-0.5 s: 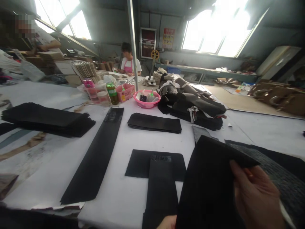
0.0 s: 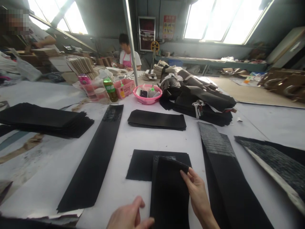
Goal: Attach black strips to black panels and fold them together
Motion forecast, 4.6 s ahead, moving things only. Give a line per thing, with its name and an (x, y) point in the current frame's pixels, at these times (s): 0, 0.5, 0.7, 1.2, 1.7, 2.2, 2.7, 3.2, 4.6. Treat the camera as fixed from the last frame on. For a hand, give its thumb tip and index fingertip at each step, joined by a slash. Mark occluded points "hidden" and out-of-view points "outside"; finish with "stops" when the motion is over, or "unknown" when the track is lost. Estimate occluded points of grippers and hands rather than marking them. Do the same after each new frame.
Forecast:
black fabric strip: (172, 194) (167, 186) (166, 184) (166, 182) (166, 181) (165, 180) (165, 180) (165, 181) (166, 185)
left hand: (149, 208)/(145, 201) (158, 166)/(155, 175) (156, 164)/(154, 176) (156, 163)/(153, 174) stops
right hand: (182, 172)/(180, 170) (177, 169)/(177, 171) (179, 167)/(177, 174) (177, 165)/(177, 171) stops

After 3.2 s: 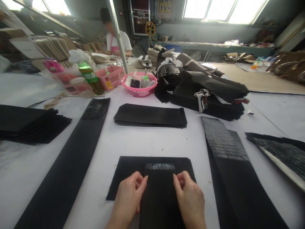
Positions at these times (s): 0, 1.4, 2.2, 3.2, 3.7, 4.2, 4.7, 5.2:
black fabric strip: (160, 201) (160, 208) (162, 216) (161, 209) (161, 216) stops
left hand: (149, 176)/(143, 190) (148, 176)/(143, 190) (150, 181)/(158, 172) (151, 174)/(151, 173) (150, 174)/(155, 168) (152, 174)/(157, 169) (153, 175)/(160, 168) (154, 175)/(162, 167)
right hand: (175, 175)/(177, 184) (176, 175)/(177, 183) (178, 176)/(181, 181) (166, 167)/(164, 166) (165, 169)/(162, 167) (165, 171)/(161, 171) (166, 172)/(161, 170) (169, 173)/(165, 171)

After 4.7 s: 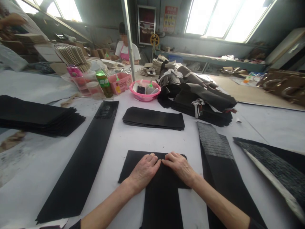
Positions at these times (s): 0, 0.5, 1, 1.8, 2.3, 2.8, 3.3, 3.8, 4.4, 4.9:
black fabric strip: (162, 196) (162, 196) (162, 196) (162, 195) (162, 196) (162, 194) (162, 197) (163, 200) (162, 202) (160, 206)
left hand: (156, 166)/(161, 161) (157, 165)/(163, 160) (157, 166)/(166, 160) (159, 166)/(169, 160) (155, 165)/(160, 160) (148, 166)/(155, 161) (143, 165)/(149, 162) (152, 169)/(159, 161) (150, 169)/(150, 164) (157, 171)/(155, 168)
right hand: (167, 164)/(163, 162) (169, 164)/(165, 163) (171, 163)/(171, 165) (177, 166)/(173, 164) (166, 168)/(161, 160) (166, 167)/(161, 159) (167, 167)/(162, 160) (169, 166)/(164, 161) (169, 168)/(168, 161) (167, 172)/(168, 169)

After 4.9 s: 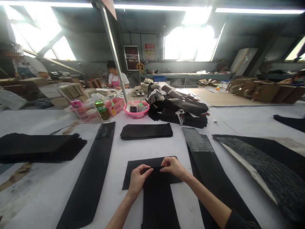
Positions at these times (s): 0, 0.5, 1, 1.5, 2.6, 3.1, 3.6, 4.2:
black fabric strip: (158, 198) (158, 199) (157, 197) (156, 197) (201, 145) (161, 137) (146, 129) (146, 129)
left hand: (152, 168)/(151, 169) (154, 168)/(153, 171) (154, 169)/(153, 173) (151, 170)/(151, 176) (156, 186)/(159, 180) (130, 145)/(131, 143) (122, 141)/(121, 139) (87, 213)/(91, 204)
right hand: (160, 170)/(162, 168) (158, 169)/(157, 171) (170, 166)/(166, 163) (159, 170)/(160, 175) unknown

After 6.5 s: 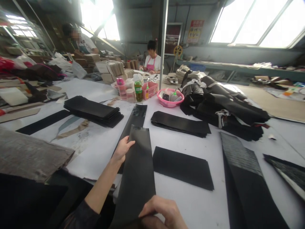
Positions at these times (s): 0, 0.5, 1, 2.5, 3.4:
black strip with glued end: (137, 175) (182, 193) (183, 195) (183, 205) (184, 204)
black fabric strip: hidden hidden (284, 228) (284, 228) outside
left hand: (138, 141)/(136, 137) (181, 183)/(178, 168) (177, 191)/(183, 185) (178, 194)/(182, 186) (178, 194)/(182, 186)

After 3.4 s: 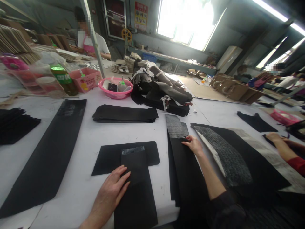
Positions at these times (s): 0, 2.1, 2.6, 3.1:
black strip with glued end: (136, 188) (133, 150) stops
black fabric strip: (190, 172) (120, 171) (125, 166) (129, 161)
left hand: (127, 183)/(131, 173) (118, 202)/(113, 207) (123, 158)/(121, 165) (124, 155)/(122, 163)
right hand: (183, 142)/(186, 140) (142, 155)/(145, 159) (140, 156)/(141, 158) (143, 151)/(145, 158)

